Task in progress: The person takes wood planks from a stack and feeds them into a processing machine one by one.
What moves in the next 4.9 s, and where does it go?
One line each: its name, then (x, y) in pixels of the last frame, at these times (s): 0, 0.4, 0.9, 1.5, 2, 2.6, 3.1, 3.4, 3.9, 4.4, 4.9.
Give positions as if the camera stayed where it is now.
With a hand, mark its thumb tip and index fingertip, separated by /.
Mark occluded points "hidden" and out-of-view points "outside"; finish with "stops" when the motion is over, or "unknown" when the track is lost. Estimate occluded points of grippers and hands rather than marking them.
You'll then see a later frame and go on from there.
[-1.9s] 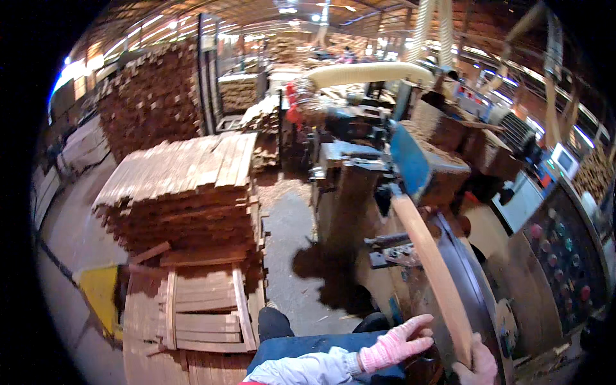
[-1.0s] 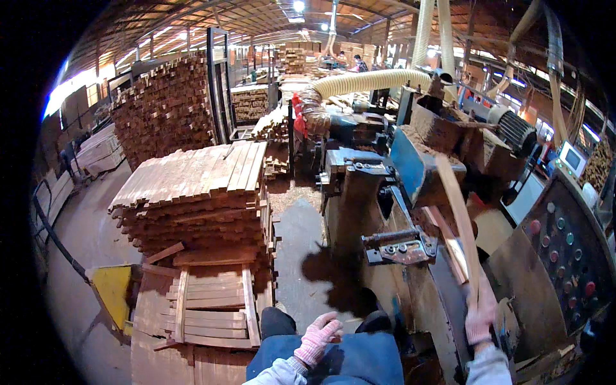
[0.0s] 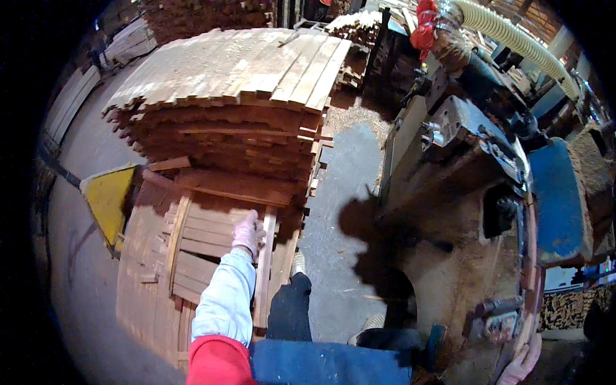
curved wood plank: (530, 284) (531, 250) hidden hidden hidden hidden hidden hidden hidden hidden hidden
curved wood plank: (234, 188) (236, 199) (421, 337) outside (555, 335) (511, 373) (529, 271) (540, 265) (537, 310) hidden hidden
curved wood plank: hidden hidden (234, 185) (234, 185) (234, 185) (234, 185) (234, 185) (240, 187) (259, 232) (512, 377) (550, 364)
left hand: (254, 214)/(256, 221) (246, 198)/(249, 203) (434, 376)/(430, 355) (344, 363)/(341, 346) (387, 379)/(386, 361) (322, 343)/(323, 330) (267, 232)/(269, 236) (243, 204)/(240, 207) (267, 238)/(265, 230) outside/(465, 374) (255, 295)/(241, 281)
right hand: (528, 346)/(536, 335) (531, 342)/(539, 332) outside outside outside/(522, 377) outside (528, 346)/(536, 336) (530, 354)/(538, 347) (512, 359)/(524, 348) outside outside

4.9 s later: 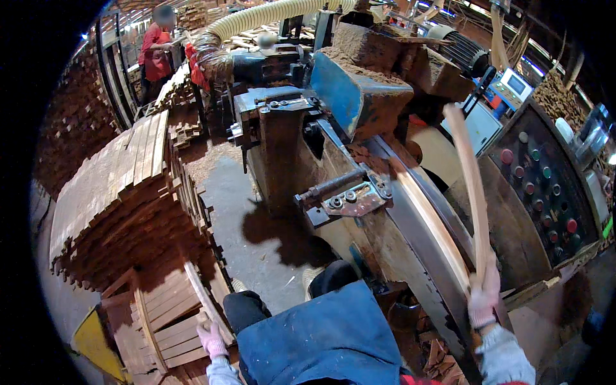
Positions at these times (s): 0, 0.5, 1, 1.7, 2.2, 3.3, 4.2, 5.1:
curved wood plank: (476, 193) (449, 202) (425, 202) (396, 184) hidden hidden hidden hidden
pair of curved wood planks: (207, 300) (207, 300) (202, 302) (322, 184) (457, 273) (445, 256) (397, 154) hidden
curved wood plank: (145, 322) (145, 322) (145, 322) (145, 322) (145, 322) (145, 322) hidden (390, 234)
left hand: (214, 322)/(202, 321) (242, 338)/(216, 334) (228, 337)/(211, 333) (381, 346)/(351, 301) (352, 326)/(341, 297) (184, 346)/(164, 345) unknown
right hand: (476, 278)/(492, 256) (471, 286)/(478, 266) (462, 260)/(462, 240) (364, 320)/(370, 274) (472, 346)/(486, 321) (476, 319)/(480, 303) (441, 199)/(446, 191) (424, 331)/(437, 298)

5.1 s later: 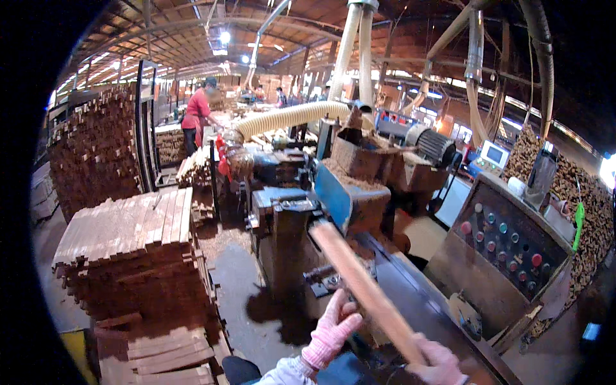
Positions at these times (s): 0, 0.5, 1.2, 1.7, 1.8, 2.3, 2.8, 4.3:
curved wood plank: (371, 294) (445, 296) (380, 262) (374, 263) (376, 253) hidden hidden hidden
curved wood plank: outside outside outside outside outside (249, 314) (437, 264) (421, 213)
left hand: (353, 315)/(341, 292) (208, 370)/(198, 370) outside outside outside (277, 314)/(271, 311) (376, 323)/(370, 310) (199, 375)/(198, 383)
right hand: (409, 371)/(417, 343) (467, 358)/(473, 338) (422, 316)/(424, 294) (429, 324)/(429, 306) (430, 305)/(432, 293) (367, 345)/(353, 318) (444, 343)/(461, 316) (429, 279)/(439, 258)

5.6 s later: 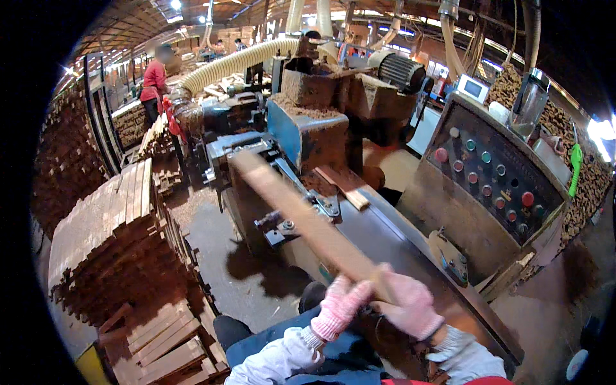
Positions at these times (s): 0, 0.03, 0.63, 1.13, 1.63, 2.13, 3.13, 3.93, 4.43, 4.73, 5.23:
curved wood plank: (313, 226) (332, 230) (395, 204) (321, 152) (315, 223) (273, 198) hidden hidden hidden hidden hidden
curved wood plank: (171, 360) (171, 360) (171, 360) (176, 367) (184, 379) (179, 348) (413, 175) (398, 256) (354, 198) (336, 194) hidden
curved wood plank: hidden hidden hidden hidden hidden (175, 367) (175, 367) (156, 343) (138, 314) (223, 250) (405, 253)
left hand: (361, 286)/(353, 270) (373, 290)/(365, 272) (182, 350)/(190, 350) (186, 351)/(189, 353) (179, 367)/(188, 376) (183, 337)/(190, 342) (177, 350)/(184, 352) (171, 363)/(171, 368) (165, 325)/(161, 308) (284, 278)/(286, 272) (274, 302)/(262, 287)
right hand: (374, 310)/(378, 274) (390, 312)/(398, 278) (424, 277)/(434, 250) (397, 219)/(403, 200) (433, 288)/(437, 271) (356, 211)/(355, 194) (431, 257)/(442, 235) (445, 325)/(444, 307) (371, 226)/(371, 214) (312, 315)/(300, 272) (444, 319)/(455, 290)

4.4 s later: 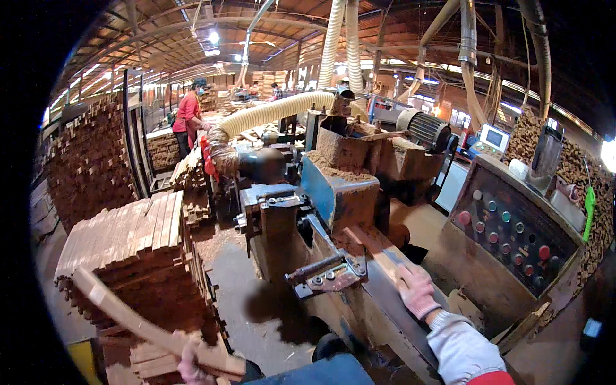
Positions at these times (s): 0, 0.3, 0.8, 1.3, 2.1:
curved wood plank: (385, 258) (370, 255) hidden hidden hidden
curved wood plank: (154, 332) (254, 293) (429, 310) (390, 208) (347, 227)
left hand: (185, 350)/(182, 334) (313, 328)/(315, 321) (298, 347)/(287, 332) (221, 363)/(219, 362) (184, 364)/(186, 374)
right hand: (399, 285)/(399, 273) (335, 363)/(329, 323) (461, 372)/(474, 344) (409, 275)/(419, 254) (429, 299)/(429, 287)

